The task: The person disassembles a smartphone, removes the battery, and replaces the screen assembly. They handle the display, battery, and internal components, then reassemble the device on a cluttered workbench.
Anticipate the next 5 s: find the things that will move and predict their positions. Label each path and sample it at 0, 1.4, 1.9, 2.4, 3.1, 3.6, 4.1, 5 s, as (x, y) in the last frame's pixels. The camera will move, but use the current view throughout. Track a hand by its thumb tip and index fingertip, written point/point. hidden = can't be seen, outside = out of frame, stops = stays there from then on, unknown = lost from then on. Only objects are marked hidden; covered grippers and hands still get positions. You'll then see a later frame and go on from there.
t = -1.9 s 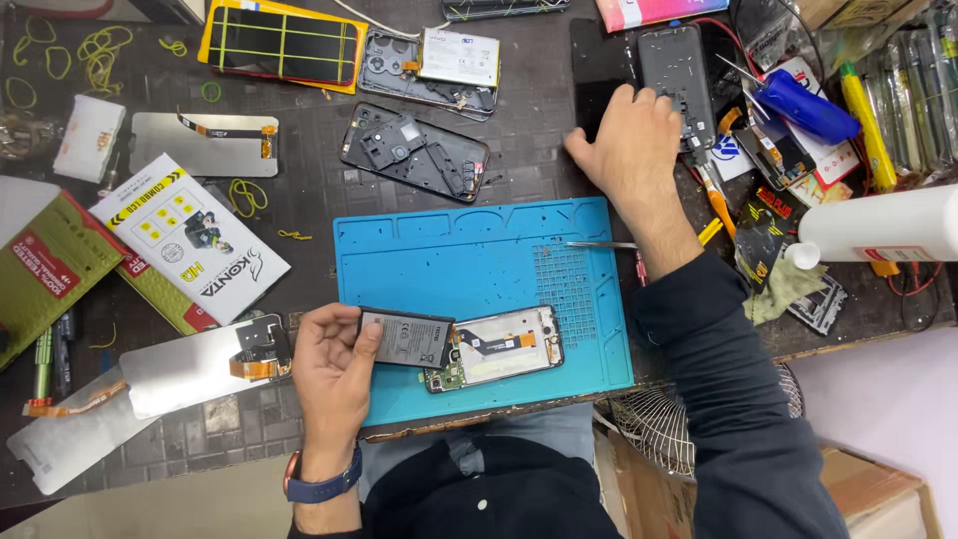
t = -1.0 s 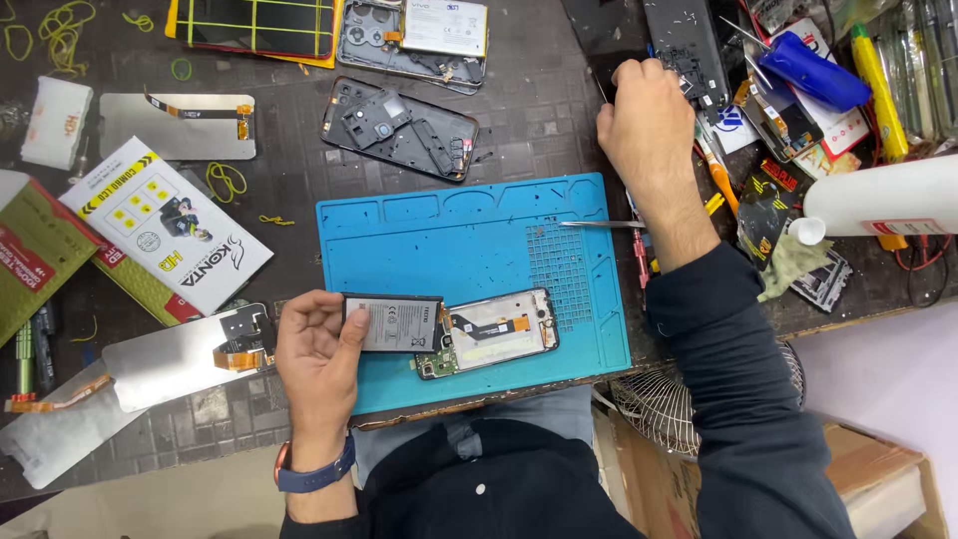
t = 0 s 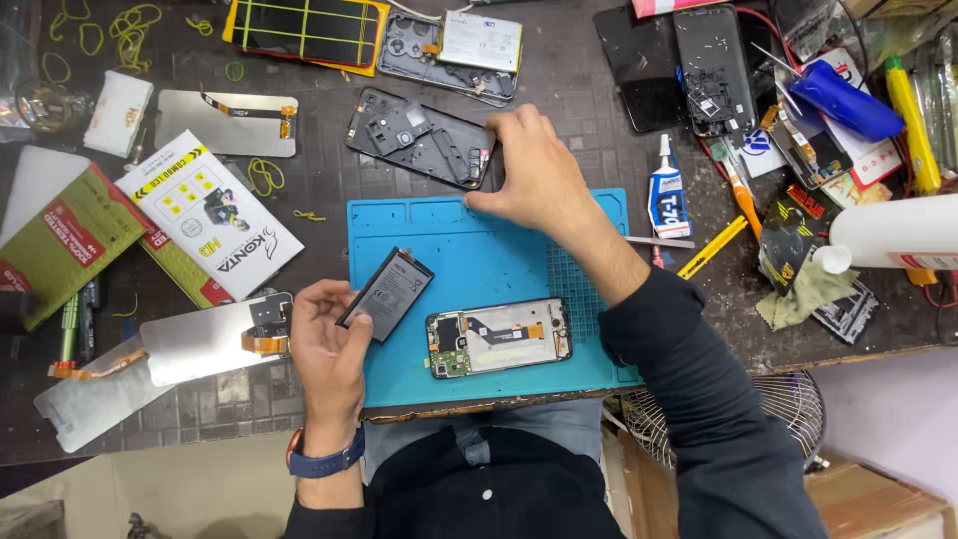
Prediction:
white phone battery: (481, 42) (481, 42) (474, 50) (493, 59) (509, 45) (506, 55) (491, 48) hidden
grey phone housing with orange flex cable: (446, 61) (446, 61) (445, 61) (465, 71) (467, 79) stops
right hand: (472, 201)/(494, 125) (495, 101)/(499, 22) (494, 103)/(499, 25) (510, 108)/(518, 37) (522, 74)/(528, 35) (518, 85)/(534, 45) (484, 64)/(476, 35) (453, 27)/(462, 30)

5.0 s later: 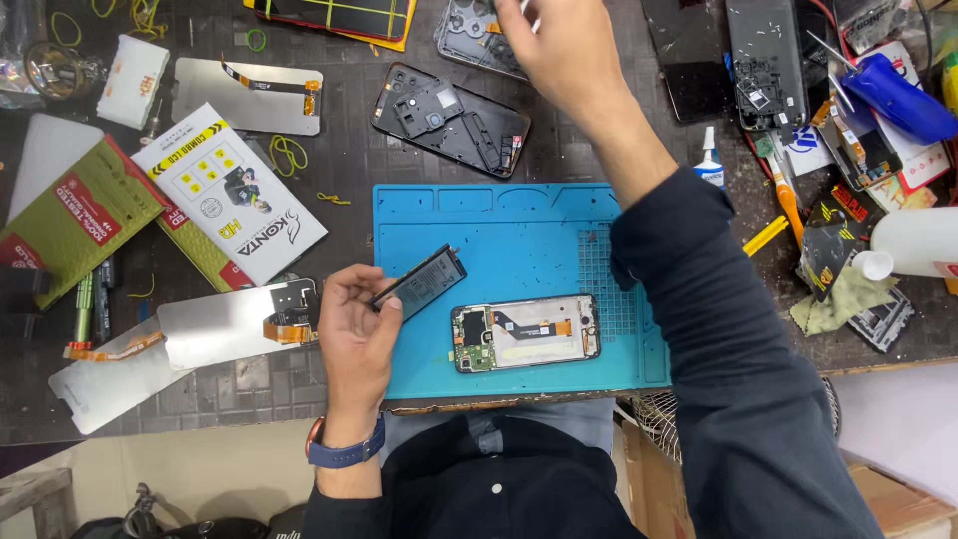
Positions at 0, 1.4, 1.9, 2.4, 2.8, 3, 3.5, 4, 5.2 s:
small circuit board: hidden (623, 233) (638, 261) (625, 301) (611, 303) (608, 306) (617, 281) (545, 42) (480, 36)
right hand: outside (642, 221)/(634, 222) (646, 251)/(635, 239) (631, 296)/(622, 275) (616, 302)/(611, 283) (614, 301)/(607, 284) (620, 280)/(613, 263) (554, 44)/(557, 28) (591, 22)/(598, 12)

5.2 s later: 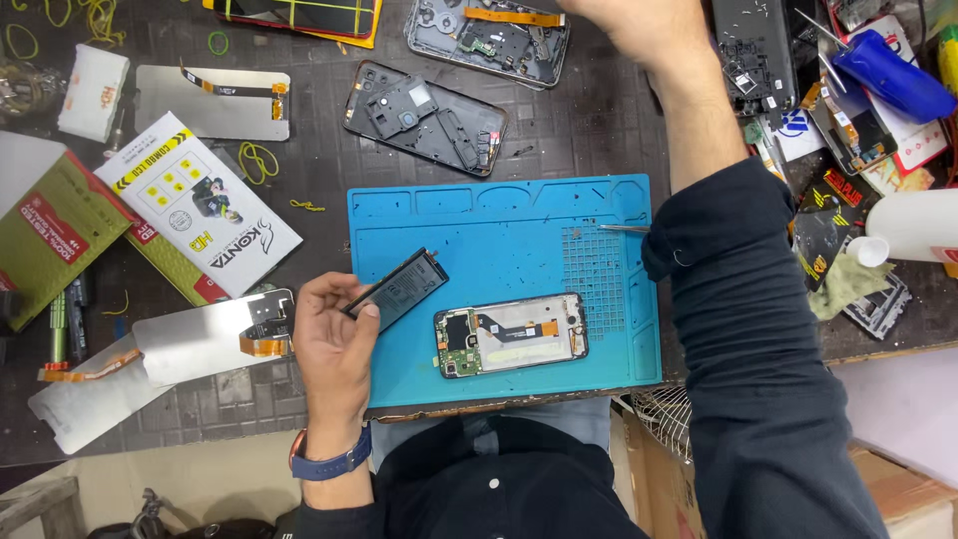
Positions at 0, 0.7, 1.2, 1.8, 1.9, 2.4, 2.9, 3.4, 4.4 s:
white phone battery: hidden (513, 27) (491, 10) (493, 24) (493, 24) (493, 24) (493, 24) hidden hidden
grey phone housing with orange flex cable: (488, 39) (471, 28) (448, 14) (444, 30) (444, 30) (444, 30) (444, 30) hidden hidden
left hand: (374, 306)/(351, 277) (371, 307)/(347, 278) (370, 307)/(347, 279) (369, 311)/(346, 284) (368, 311)/(344, 284) (368, 311)/(343, 285) (371, 315)/(349, 287) (387, 328)/(366, 281) (361, 384)/(368, 395)
right hand: (569, 4)/outside (517, 81)/(539, 7) (501, 49)/outside (441, 169)/(448, 85) (432, 147)/(419, 77) (389, 120)/(381, 82) (424, 74)/(416, 50) (671, 300)/(678, 292) (675, 344)/(675, 342)

